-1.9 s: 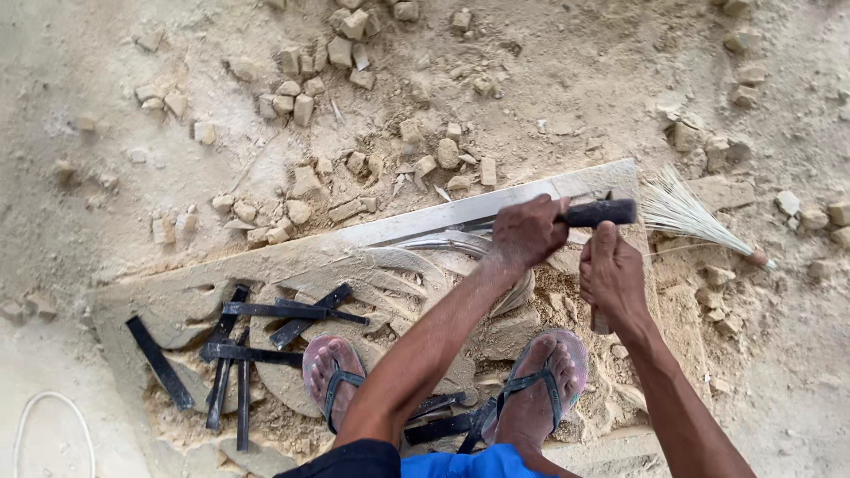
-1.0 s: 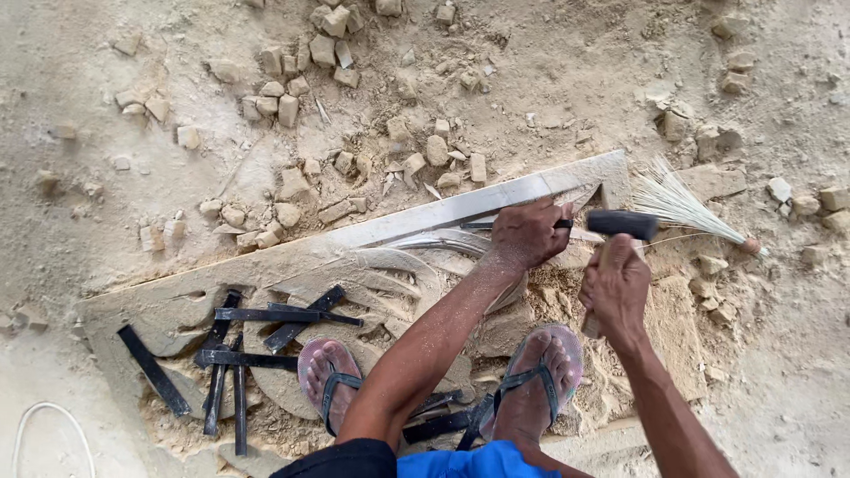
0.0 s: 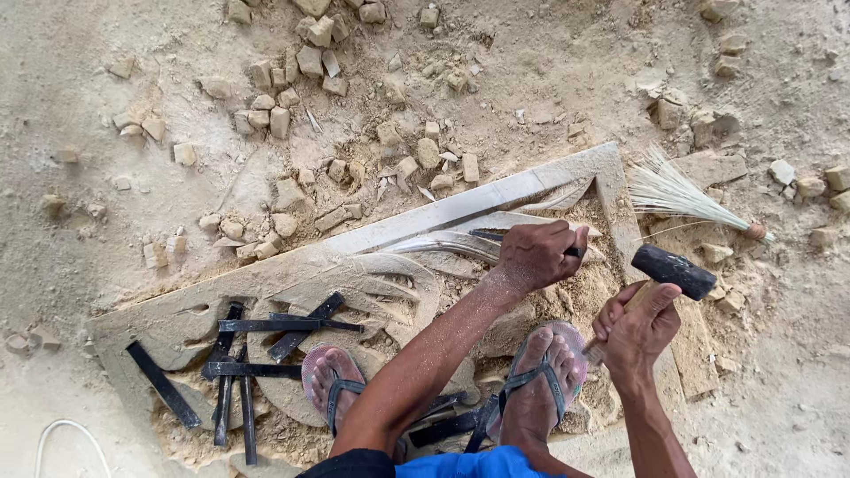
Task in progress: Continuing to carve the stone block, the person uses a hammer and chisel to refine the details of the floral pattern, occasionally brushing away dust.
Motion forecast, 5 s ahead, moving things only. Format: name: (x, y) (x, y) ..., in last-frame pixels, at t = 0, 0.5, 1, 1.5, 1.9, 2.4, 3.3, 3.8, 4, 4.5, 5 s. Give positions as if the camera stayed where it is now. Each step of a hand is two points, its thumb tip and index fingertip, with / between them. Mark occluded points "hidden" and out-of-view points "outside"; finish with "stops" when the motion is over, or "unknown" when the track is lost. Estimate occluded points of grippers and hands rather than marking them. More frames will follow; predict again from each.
hammer with black head and wooden handle: (653, 295) (608, 268) (592, 259) (598, 257) (603, 246) (609, 262) (627, 233) (619, 216) (611, 211) (582, 217) (572, 220)
flat black metal chisel: (529, 243) (515, 237) (506, 232) (510, 231) (498, 226) (520, 239) (531, 215) (512, 210) (500, 210) (488, 213) (482, 213)
left hand: (581, 239)/(567, 253) (568, 231)/(554, 245) (562, 228)/(548, 238) (553, 225)/(541, 231) (547, 213)/(535, 229) (574, 229)/(560, 236) (580, 213)/(569, 217) (565, 190)/(550, 204) (551, 192)/(541, 207) (537, 196)/(531, 208) (533, 196)/(525, 209)
right hand: (673, 284)/(617, 298) (624, 264)/(584, 292) (607, 251)/(570, 282) (621, 240)/(574, 272) (612, 238)/(570, 264) (611, 246)/(579, 274) (646, 217)/(602, 250) (632, 198)/(588, 233) (622, 198)/(579, 239) (596, 205)/(564, 243) (579, 209)/(550, 246)

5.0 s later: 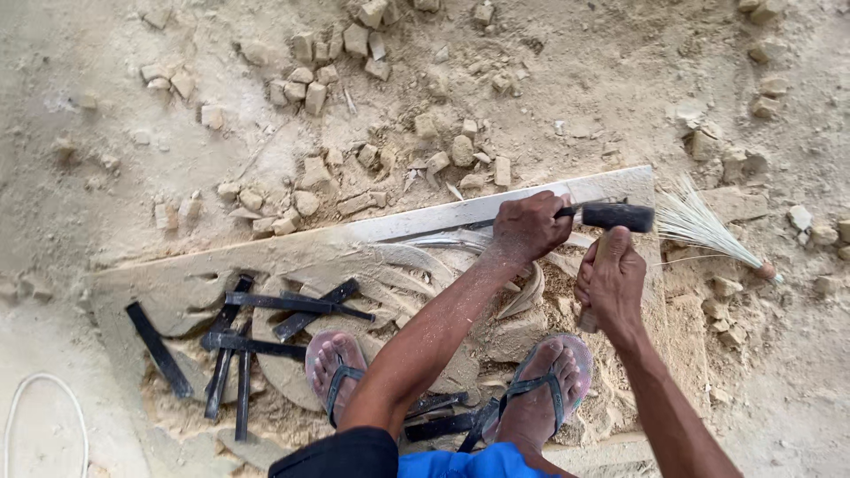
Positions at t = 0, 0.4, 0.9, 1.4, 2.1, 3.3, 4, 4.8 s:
hammer with black head and wooden handle: (611, 239) (640, 271) (649, 244) (646, 255) (633, 238) (618, 245) (652, 237) (645, 270)
flat black metal chisel: (518, 219) (562, 231) (546, 219) (555, 231) (551, 209) (534, 218) (558, 216) (568, 239)
left hand: (574, 209)/(562, 221) (608, 238)/(596, 232) (595, 216)/(578, 225) (607, 234)/(591, 237) (599, 212)/(585, 220) (577, 208)/(564, 225) (598, 217)/(585, 223) (606, 257)/(590, 260)
right hand: (621, 229)/(585, 261) (654, 254)/(610, 283) (663, 235)/(612, 263) (665, 238)/(617, 275) (649, 224)/(610, 262) (627, 232)/(589, 265) (670, 228)/(619, 260) (653, 262)/(611, 290)

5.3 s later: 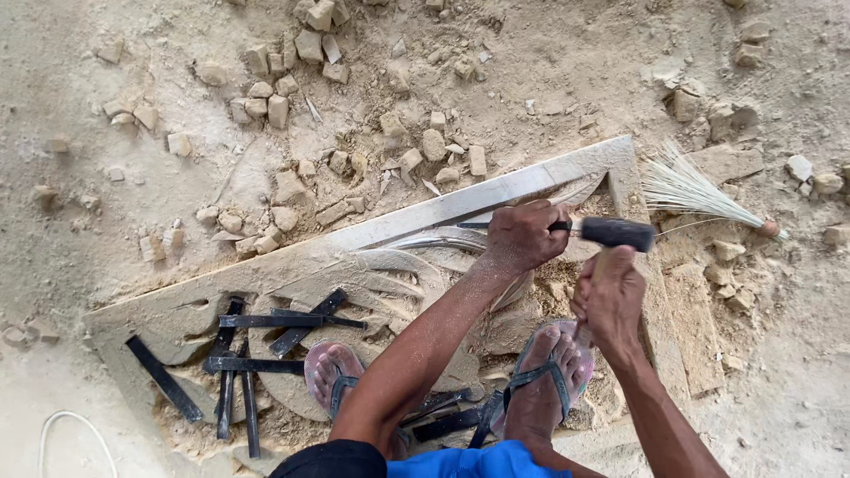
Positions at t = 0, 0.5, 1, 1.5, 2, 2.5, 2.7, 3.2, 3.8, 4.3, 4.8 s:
hammer with black head and wooden handle: (610, 256) (649, 267) (666, 269) (615, 218) (594, 228) (595, 246) (602, 263) (602, 239) (607, 247) (585, 276) (544, 333)
flat black metal chisel: (513, 226) hidden hidden hidden hidden (428, 342) stops
thin narrow metal chisel: hidden (517, 237) (538, 230) (506, 217) (498, 218) (480, 221) (518, 228) (498, 223) (497, 225) (504, 257) (500, 249)
left hand: (571, 218)/(554, 229) (576, 235)/(572, 235) (560, 237)/(579, 225) (555, 218)/(560, 215) (545, 216)/(547, 212) (535, 215)/(532, 211) (566, 232)/(568, 225) (534, 227)/(551, 213) (528, 229)/(546, 216) (558, 271)/(554, 272) (515, 238)/(514, 239)
right hand: (632, 246)/(583, 275) (644, 255)/(618, 278) (672, 253)/(628, 272) (618, 209)/(588, 242) (600, 213)/(575, 248) (594, 234)/(568, 264) (610, 249)/(577, 278) (609, 227)/(572, 255) (602, 232)/(568, 255) (588, 272)/(563, 309) (666, 304)/(629, 305)

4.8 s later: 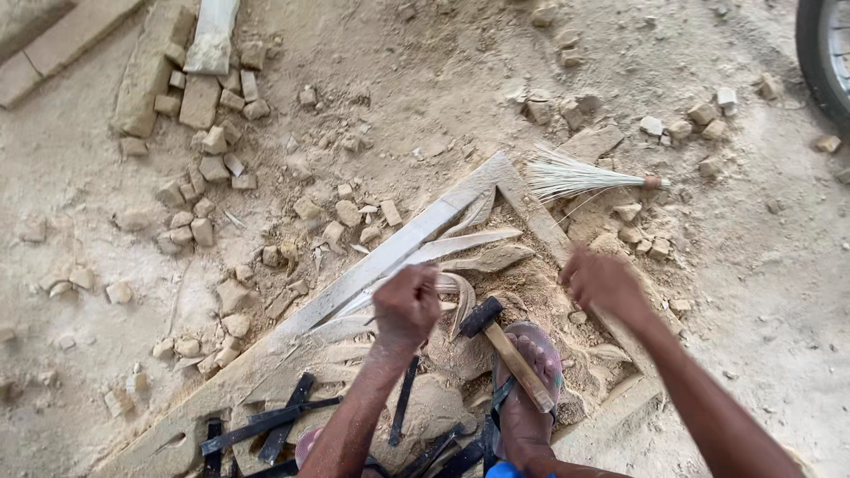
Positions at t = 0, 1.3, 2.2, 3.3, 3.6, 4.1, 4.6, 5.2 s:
hammer with black head and wooden handle: (502, 343) (502, 343) (499, 334) (498, 261) (491, 264) (487, 260) (493, 268) (506, 258)
thin narrow metal chisel: (422, 284) (202, 273) (441, 287) (423, 261) (421, 263) (419, 262) (426, 270) (442, 260)
small straw hand brush: (587, 178) (396, 289) (548, 146) stops
left hand: (430, 270)/(433, 271) (202, 278)/(217, 267) (482, 268)/(479, 258) (462, 254)/(464, 248) (459, 254)/(466, 247) (449, 254)/(458, 246) (461, 261)/(467, 250) (485, 257)/(483, 249)
right hand: (587, 278)/(562, 289) (392, 307)/(389, 301) (499, 353)/(510, 330) (508, 244)/(492, 269) (496, 249)/(485, 278) (491, 248)/(482, 275) (495, 254)/(484, 284) (509, 246)/(493, 276)

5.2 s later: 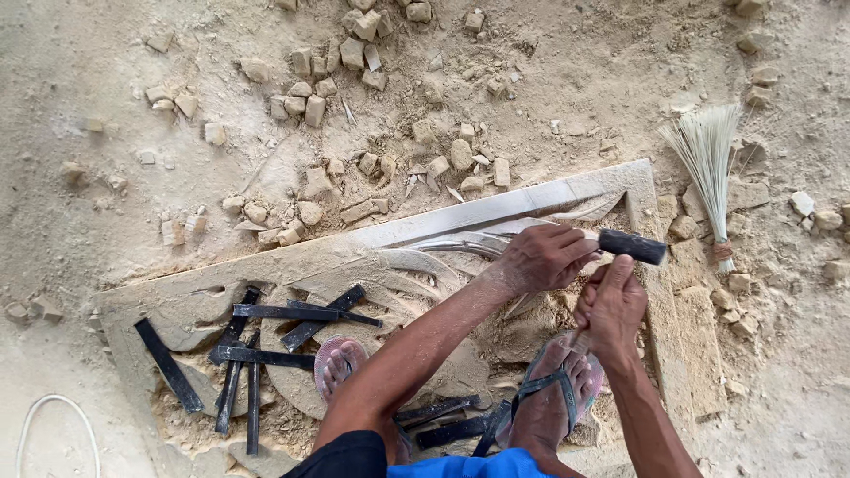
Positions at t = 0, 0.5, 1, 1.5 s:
hammer with black head and wooden handle: (620, 268) (630, 247) (637, 239) (626, 240)
thin narrow metal chisel: (542, 243) (536, 232) (523, 229) (516, 228)
left hand: (592, 259)/(590, 250) (577, 229)/(581, 223) (564, 223)/(568, 217) (561, 227)/(570, 217)
right hand: (626, 258)/(592, 280) (639, 237)/(606, 258) (629, 225)/(596, 249) (626, 229)/(591, 251)

